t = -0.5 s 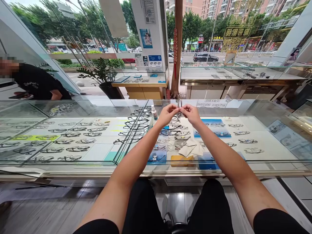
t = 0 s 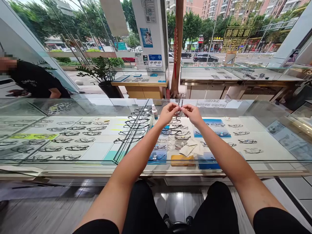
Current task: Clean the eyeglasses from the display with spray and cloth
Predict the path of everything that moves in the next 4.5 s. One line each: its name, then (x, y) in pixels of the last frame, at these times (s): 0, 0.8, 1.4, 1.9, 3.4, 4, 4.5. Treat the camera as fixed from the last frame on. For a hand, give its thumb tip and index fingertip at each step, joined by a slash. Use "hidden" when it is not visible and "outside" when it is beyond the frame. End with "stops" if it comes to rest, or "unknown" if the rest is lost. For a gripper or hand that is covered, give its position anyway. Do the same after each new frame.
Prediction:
thin-framed eyeglasses: (179, 107) (181, 107) (181, 106) (178, 105) (189, 106) (186, 106) (180, 105)
small white spray bottle: (155, 112) (155, 112) (155, 112) (155, 112) (155, 106) (169, 107) (169, 108)
left hand: (181, 107)/(178, 109) (181, 108)/(179, 110) (181, 107)/(178, 110) (176, 104)/(174, 107) (159, 105)/(158, 103) (171, 100)/(169, 102) (166, 96)/(171, 110)
right hand: (180, 108)/(181, 110) (184, 107)/(195, 97) (189, 110)/(192, 99) (188, 114)/(186, 106) (183, 108)/(180, 109) (183, 106)/(180, 108) (181, 107)/(178, 111)

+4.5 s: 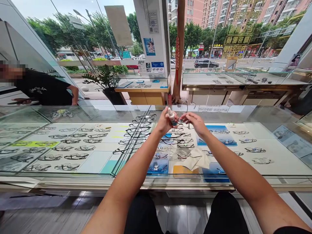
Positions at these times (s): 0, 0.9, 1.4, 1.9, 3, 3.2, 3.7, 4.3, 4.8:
thin-framed eyeglasses: (183, 112) (180, 114) (184, 113) (186, 112) (200, 105) (201, 105) (200, 107) (200, 107) (192, 111)
small white spray bottle: (172, 117) (174, 118) (173, 120) hidden (157, 118) stops
beige cleaning cloth: (196, 160) (196, 160) (196, 160) (196, 160) (196, 160) (196, 160) (195, 152) (187, 128) (179, 122)
left hand: (169, 104)/(174, 118) (176, 110)/(175, 121) (180, 113)/(176, 122) unknown
right hand: (185, 115)/(182, 119) (183, 117)/(181, 120) (187, 113)/(184, 116) (187, 113)/(185, 116) (199, 104)/(196, 107) (200, 103)/(197, 107) (198, 105)/(196, 108) (198, 105)/(196, 108) (192, 108)/(189, 111)

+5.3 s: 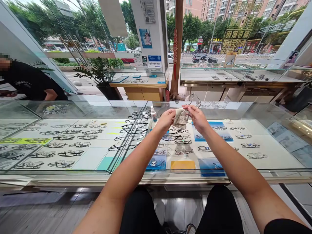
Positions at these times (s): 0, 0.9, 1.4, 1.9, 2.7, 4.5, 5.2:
left hand: (181, 111)/(178, 113) (184, 111)/(180, 115) (184, 111)/(184, 118) (186, 116)/(185, 119) (189, 117)/(187, 118) unknown

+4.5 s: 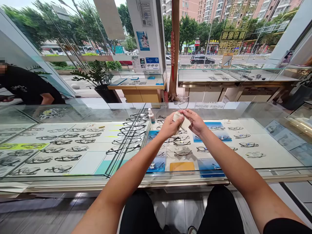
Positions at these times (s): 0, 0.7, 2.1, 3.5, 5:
thin-framed eyeglasses: (183, 110) (184, 110) (181, 116) (178, 115) (177, 115)
beige cleaning cloth: hidden (179, 120) (175, 116) stops
right hand: (183, 111)/(181, 112) (186, 109)/(185, 112) (182, 116)/(183, 117) (178, 118)/(177, 119) (177, 121)/(175, 121)

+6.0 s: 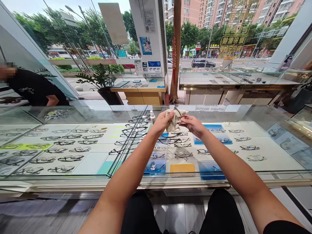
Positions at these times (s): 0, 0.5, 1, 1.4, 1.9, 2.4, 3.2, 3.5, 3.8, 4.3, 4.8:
thin-framed eyeglasses: (178, 118) (177, 120) (179, 116) (188, 113) (178, 112) (178, 114) (179, 108) stops
beige cleaning cloth: (173, 119) (174, 119) (173, 118) (162, 113) (165, 117) (169, 119) (162, 114) stops
left hand: (176, 112)/(177, 113) (180, 114)/(175, 117) (174, 109)/(175, 112) (167, 107)/(166, 109) (180, 117)/(173, 105) (183, 121)/(178, 106) (176, 112)/(166, 100) (176, 112)/(165, 98) (175, 111)/(166, 101) (174, 110)/(164, 102) (173, 111)/(165, 103)
right hand: (180, 119)/(181, 121) (176, 123)/(176, 125) (180, 119)/(180, 120) (188, 110)/(189, 114) (185, 112)/(186, 117) (184, 115)/(186, 120) (185, 112)/(191, 101) (186, 112)/(191, 100) (186, 111)/(193, 100) (187, 111)/(193, 100) (187, 111)/(191, 101)

